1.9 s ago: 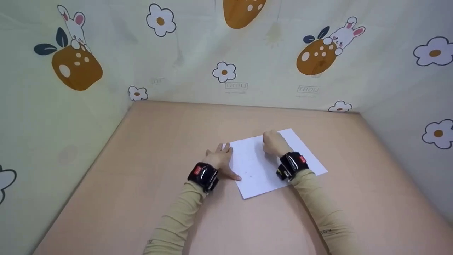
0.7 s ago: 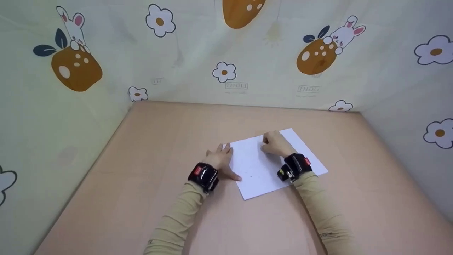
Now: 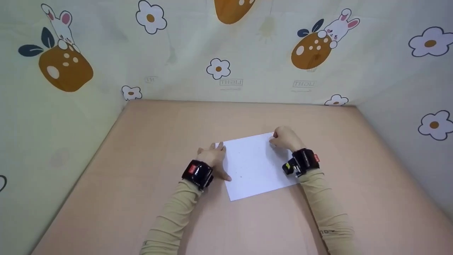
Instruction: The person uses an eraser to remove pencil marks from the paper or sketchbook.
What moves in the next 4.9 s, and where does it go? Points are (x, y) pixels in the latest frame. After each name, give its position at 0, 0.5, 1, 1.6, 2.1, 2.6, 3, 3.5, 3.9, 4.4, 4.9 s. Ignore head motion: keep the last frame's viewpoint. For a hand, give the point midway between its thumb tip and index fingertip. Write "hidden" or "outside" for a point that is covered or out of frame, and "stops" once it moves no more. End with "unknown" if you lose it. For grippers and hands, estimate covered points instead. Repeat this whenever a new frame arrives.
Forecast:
small eraser: (273, 144) (273, 147) (275, 147) (281, 145) (280, 145) (282, 146) (280, 147) (283, 147) (280, 148) (287, 146) (291, 145)
right hand: (271, 143) (272, 148) (274, 146) (277, 146) (276, 146) (280, 146) (278, 149) (279, 147) (280, 147) (283, 147) (287, 146)

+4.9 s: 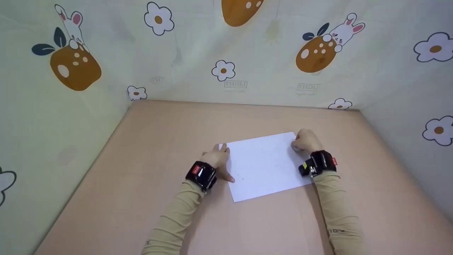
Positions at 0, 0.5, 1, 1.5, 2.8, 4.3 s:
small eraser: (294, 147) (288, 150) (281, 153) (282, 152) (286, 146) (275, 142)

